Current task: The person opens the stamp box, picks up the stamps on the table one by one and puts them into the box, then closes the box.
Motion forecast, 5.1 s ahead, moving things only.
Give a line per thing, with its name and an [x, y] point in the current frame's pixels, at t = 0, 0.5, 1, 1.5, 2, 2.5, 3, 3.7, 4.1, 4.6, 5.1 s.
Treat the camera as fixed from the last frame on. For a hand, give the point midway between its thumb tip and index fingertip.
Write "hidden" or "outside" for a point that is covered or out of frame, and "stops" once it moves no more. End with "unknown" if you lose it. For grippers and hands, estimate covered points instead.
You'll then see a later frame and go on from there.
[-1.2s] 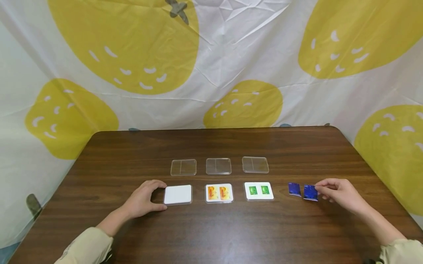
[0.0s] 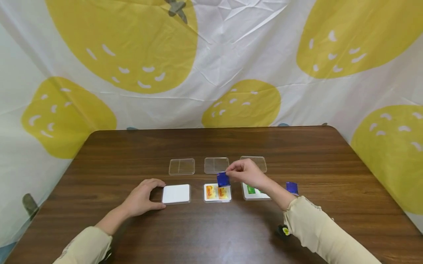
dark blue stamp: [223, 180] [195, 184] [183, 189] [182, 191] stops
right hand: [228, 172] [202, 175] [191, 180] [192, 182] [191, 184] [191, 183] [192, 183] [233, 186] [279, 175] [293, 180] [291, 185]

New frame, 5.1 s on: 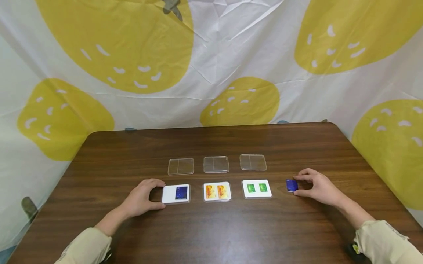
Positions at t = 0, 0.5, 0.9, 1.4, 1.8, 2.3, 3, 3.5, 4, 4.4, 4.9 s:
dark blue stamp: [292, 186] [292, 185] [293, 186] [292, 184] [288, 180] [261, 175] [203, 182] [177, 186] [168, 190] stops
right hand: [291, 183] [291, 183] [293, 181] [295, 177] [292, 174] [267, 170] [212, 173] [187, 177] [177, 181] stops

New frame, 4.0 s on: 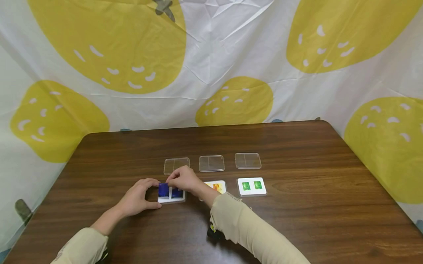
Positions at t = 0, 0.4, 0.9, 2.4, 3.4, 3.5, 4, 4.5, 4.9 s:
left hand: [167, 191] [167, 191] [167, 191] [167, 191] [167, 191] [167, 192] [167, 192] [167, 192] [181, 183]
right hand: [173, 181] [173, 182] [175, 183] [175, 179] [233, 166] [241, 163] [258, 157] [255, 159] [254, 159]

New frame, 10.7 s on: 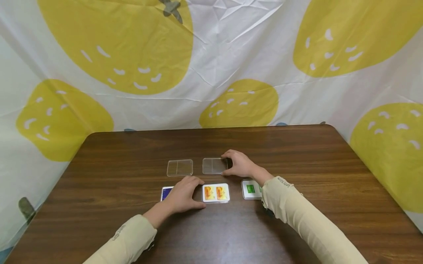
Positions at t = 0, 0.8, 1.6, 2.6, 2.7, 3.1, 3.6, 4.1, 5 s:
clear plastic box lid: [215, 166] [217, 169] [216, 192] stops
left hand: [208, 191] [207, 190] [204, 190] [206, 190] [206, 190] [205, 190] [186, 186] [173, 191] [172, 191]
right hand: [223, 163] [226, 167] [224, 187] [224, 190] [224, 190] [224, 189] [224, 178] [207, 167] [191, 164]

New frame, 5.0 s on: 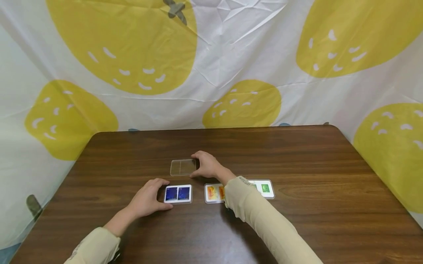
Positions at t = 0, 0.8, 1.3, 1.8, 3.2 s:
clear plastic box lid: [183, 167] [186, 170] [183, 186] [178, 193] [178, 194]
right hand: [194, 164] [197, 168] [195, 182] [191, 189] [190, 191]

